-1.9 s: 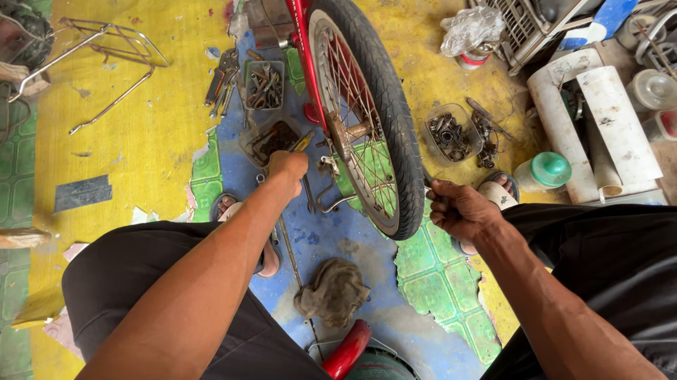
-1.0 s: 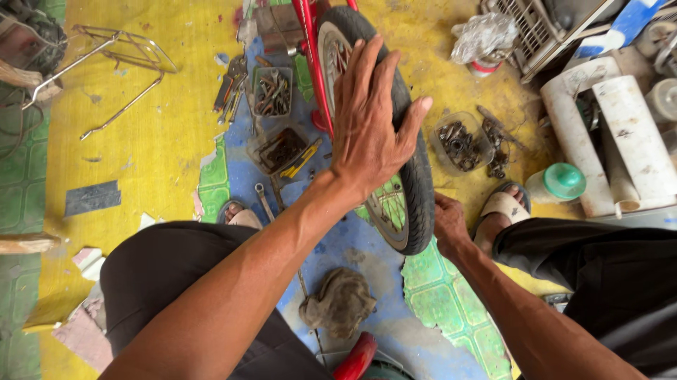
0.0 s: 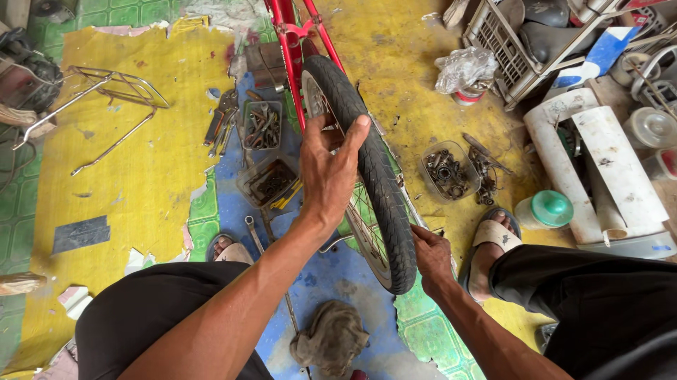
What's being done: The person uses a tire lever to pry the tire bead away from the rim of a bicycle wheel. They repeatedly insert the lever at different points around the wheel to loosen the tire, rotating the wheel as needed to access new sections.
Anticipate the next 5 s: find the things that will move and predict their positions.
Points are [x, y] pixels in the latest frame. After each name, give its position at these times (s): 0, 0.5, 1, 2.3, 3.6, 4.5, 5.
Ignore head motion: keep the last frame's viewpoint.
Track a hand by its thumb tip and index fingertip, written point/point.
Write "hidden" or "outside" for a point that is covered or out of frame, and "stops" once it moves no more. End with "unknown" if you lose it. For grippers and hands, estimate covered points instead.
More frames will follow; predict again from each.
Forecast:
dark metal wrench: hidden hidden [419, 204] [417, 189] [425, 208] [428, 185] [407, 114]
left hand: [362, 120]/[345, 118] [367, 129]/[344, 122] [371, 133]/[346, 123] [370, 128]/[349, 123] [371, 127]/[350, 121] [372, 127]/[346, 123] [366, 104]/[338, 114]
right hand: [410, 230]/[407, 222] [403, 217]/[404, 213] [412, 187]/[402, 187] [411, 176]/[403, 174] [408, 189]/[400, 185] [450, 199]/[447, 190] [433, 110]/[426, 108]

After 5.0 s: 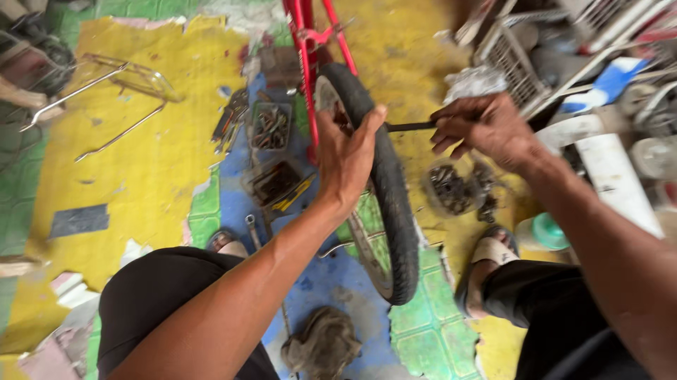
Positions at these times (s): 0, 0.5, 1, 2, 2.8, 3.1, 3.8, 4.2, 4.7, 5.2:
dark metal wrench: [417, 126] [431, 150] [422, 173] hidden [423, 129] [421, 149] [420, 207] [410, 168] [399, 126] [424, 123]
left hand: [379, 112]/[350, 121] [377, 104]/[350, 113] [386, 110]/[352, 115] [390, 120]/[357, 124] [391, 123]/[354, 127] [392, 121]/[355, 126] [393, 129]/[360, 129] [393, 128]/[361, 127] [392, 143]/[374, 114] [393, 138]/[370, 110]
right hand: [442, 123]/[435, 120] [428, 147]/[430, 147] [413, 180]/[413, 171] [418, 193]/[413, 189] [425, 114]/[430, 128] [412, 152]/[418, 155] [408, 212]/[403, 188] [404, 225]/[410, 216] [406, 131]/[403, 135] [420, 116]/[421, 125]

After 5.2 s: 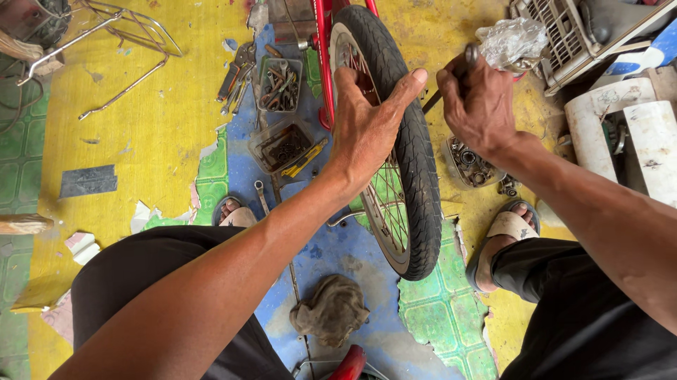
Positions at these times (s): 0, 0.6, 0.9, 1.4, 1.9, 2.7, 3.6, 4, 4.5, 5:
dark metal wrench: [453, 80] [442, 170] [440, 144] [437, 103] [434, 65] hidden [444, 74] [460, 97] hidden hidden
left hand: [418, 97]/[394, 62] [410, 104]/[417, 76] [420, 93]/[390, 75] [430, 94]/[398, 74] [425, 81]/[385, 83] [424, 90]/[387, 83] [426, 95]/[391, 79] [407, 103]/[406, 65] [432, 97]/[396, 75] [426, 89]/[383, 90]
right hand: [449, 71]/[449, 83] [436, 173]/[432, 155] [436, 186]/[435, 170] [426, 144]/[431, 154] [442, 74]/[434, 84] [443, 171]/[433, 157] [432, 79]/[441, 95] [446, 93]/[448, 105] [428, 178]/[427, 161] [422, 196]/[417, 179]

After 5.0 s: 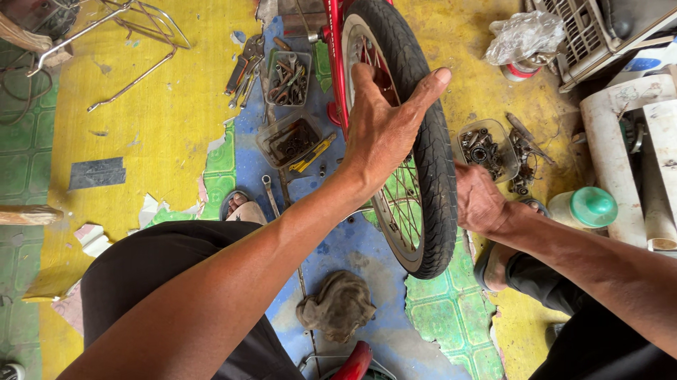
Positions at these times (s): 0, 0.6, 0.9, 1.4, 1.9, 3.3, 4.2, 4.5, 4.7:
dark metal wrench: hidden [456, 63] [475, 121] hidden hidden hidden hidden hidden [462, 84]
left hand: [443, 84]/[397, 85] [448, 88]/[404, 82] [423, 100]/[446, 68] [444, 100]/[431, 69] [445, 84]/[397, 80] [440, 101]/[432, 70] [442, 81]/[396, 79] [450, 88]/[404, 77] [443, 84]/[397, 85]
right hand: [433, 193]/[428, 176] [451, 76]/[453, 96] [460, 112]/[460, 121] [438, 183]/[440, 168] [439, 207]/[436, 192] [440, 179]/[443, 168] [439, 204]/[432, 179] [462, 149]/[458, 157] [450, 94]/[456, 101]

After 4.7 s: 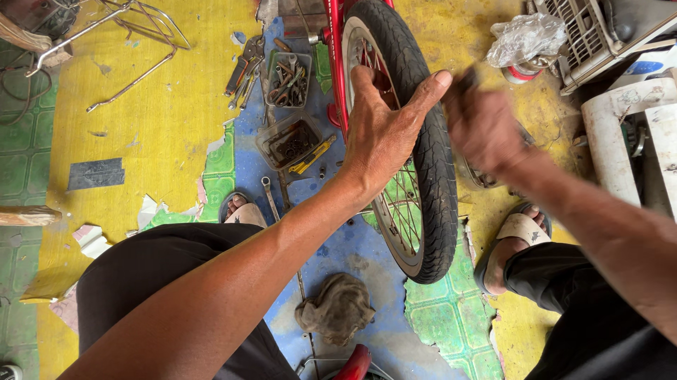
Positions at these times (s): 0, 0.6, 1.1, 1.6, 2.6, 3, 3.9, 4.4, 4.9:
dark metal wrench: [462, 87] [470, 169] [480, 177] [483, 179] [478, 178] [480, 179] [480, 182] [476, 179] [487, 97]
left hand: [442, 87]/[396, 88] [432, 100]/[400, 71] [445, 84]/[394, 84] [442, 84]/[399, 83] [451, 102]/[412, 79] [449, 102]/[421, 74] [383, 58]/[379, 81] [335, 52]/[370, 84] [351, 110]/[360, 118]
right hand: [450, 97]/[456, 104] [435, 146]/[440, 148] [413, 139]/[414, 126] [427, 154]/[439, 155] [426, 163]/[423, 139] [424, 159]/[428, 145] [437, 152]/[425, 146] [431, 137]/[416, 128] [489, 80]/[485, 106]

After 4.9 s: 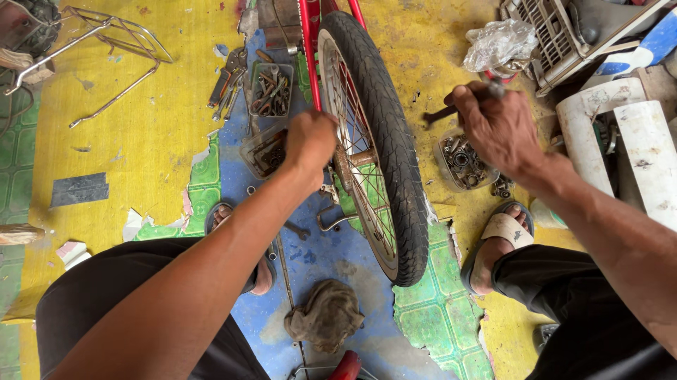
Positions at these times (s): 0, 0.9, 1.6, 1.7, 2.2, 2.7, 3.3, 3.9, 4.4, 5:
dark metal wrench: [459, 103] hidden [426, 90] [434, 103] [445, 122] [415, 180] [408, 128] [428, 97] [422, 186] [424, 179]
left hand: [330, 119]/[339, 126] [371, 138]/[363, 139] [373, 143]/[363, 148] [371, 143]/[363, 150] [369, 146]/[363, 150] [361, 148]/[361, 147] [366, 150]/[362, 151] stops
right hand: [459, 87]/[458, 111] [413, 197]/[406, 163] [416, 97]/[425, 121] [419, 106]/[427, 132] [441, 110]/[441, 125] [412, 178]/[419, 182] [414, 132]/[416, 147] [418, 98]/[421, 113] [422, 196]/[415, 174] [420, 180]/[417, 166]

